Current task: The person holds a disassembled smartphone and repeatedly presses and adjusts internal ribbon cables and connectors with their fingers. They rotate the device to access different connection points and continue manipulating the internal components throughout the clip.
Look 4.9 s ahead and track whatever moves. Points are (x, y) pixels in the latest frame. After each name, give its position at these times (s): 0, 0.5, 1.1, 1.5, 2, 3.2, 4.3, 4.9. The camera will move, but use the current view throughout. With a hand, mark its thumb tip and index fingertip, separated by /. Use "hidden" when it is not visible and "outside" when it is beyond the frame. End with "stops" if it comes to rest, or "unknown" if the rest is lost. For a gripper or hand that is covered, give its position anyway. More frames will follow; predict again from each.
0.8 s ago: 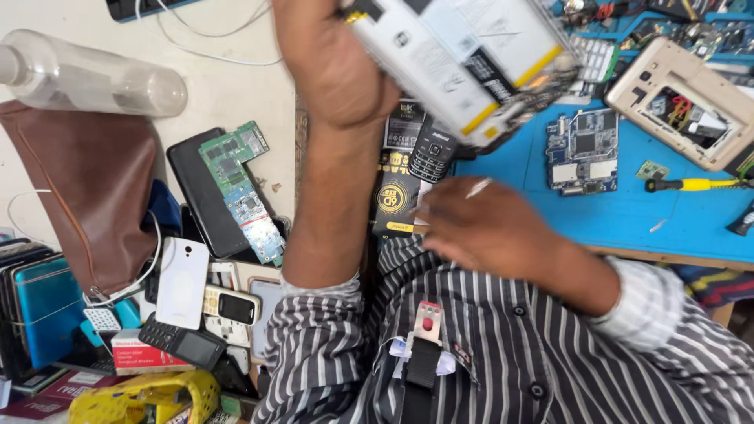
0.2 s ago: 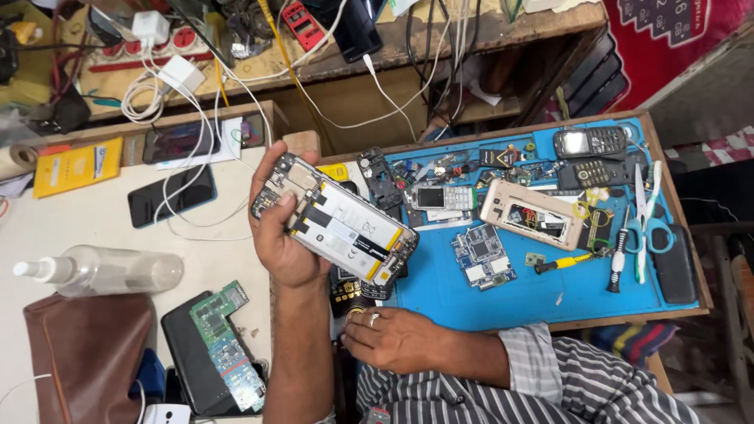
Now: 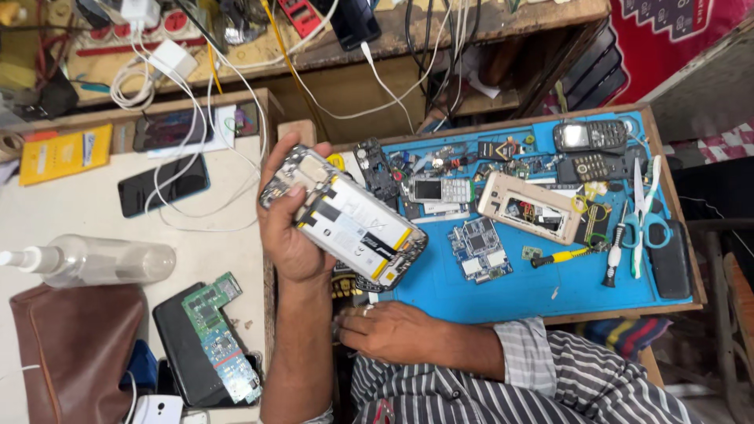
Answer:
disassembled smartphone with exposed battery: (344, 218) (417, 251) (436, 258) (442, 274) (394, 262) (441, 257) (472, 259) (472, 250)
blue circuit board: (478, 250) (478, 250) (478, 250) (478, 250) (472, 239) (502, 213) (547, 164) (531, 167)
gold phone back housing: (529, 207) (529, 207) (529, 207) (529, 207) (529, 207) (529, 207) (529, 207) (517, 185)
left hand: (298, 192)/(293, 134) (398, 227)/(394, 191) (432, 244)/(423, 204) (454, 284)/(452, 240) (403, 257)/(390, 224) (438, 271)/(410, 203) (456, 287)/(430, 220) (458, 283)/(422, 228)
right hand: (359, 361)/(343, 338) (485, 280)/(497, 269) (500, 265)/(506, 246) (536, 257)/(545, 238) (463, 274)/(477, 231) (491, 245)/(502, 222) (516, 206)/(538, 181) (488, 210)/(504, 184)

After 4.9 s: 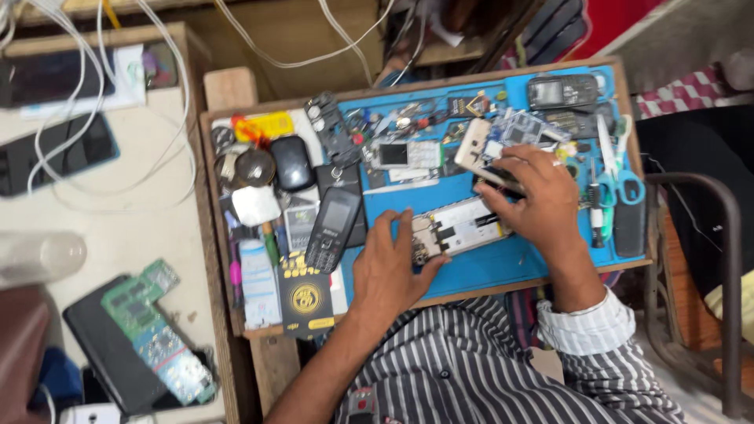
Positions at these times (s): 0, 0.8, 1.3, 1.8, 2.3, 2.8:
disassembled smartphone with exposed battery: (459, 228) (450, 214) (442, 212) stops
silver keypad phone: (405, 154) (416, 137) (400, 124) stops
left hand: (447, 264)/(407, 209) (406, 255)/(421, 219) (416, 262)/(432, 236) (430, 252)/(430, 230) (446, 257)/(445, 230) (503, 278)/(515, 252)
right hand: (477, 187)/(494, 160) (434, 161)/(435, 137) (403, 188)/(397, 165) (670, 65)/(678, 77) (588, 118)/(589, 89) (553, 234)/(574, 205)

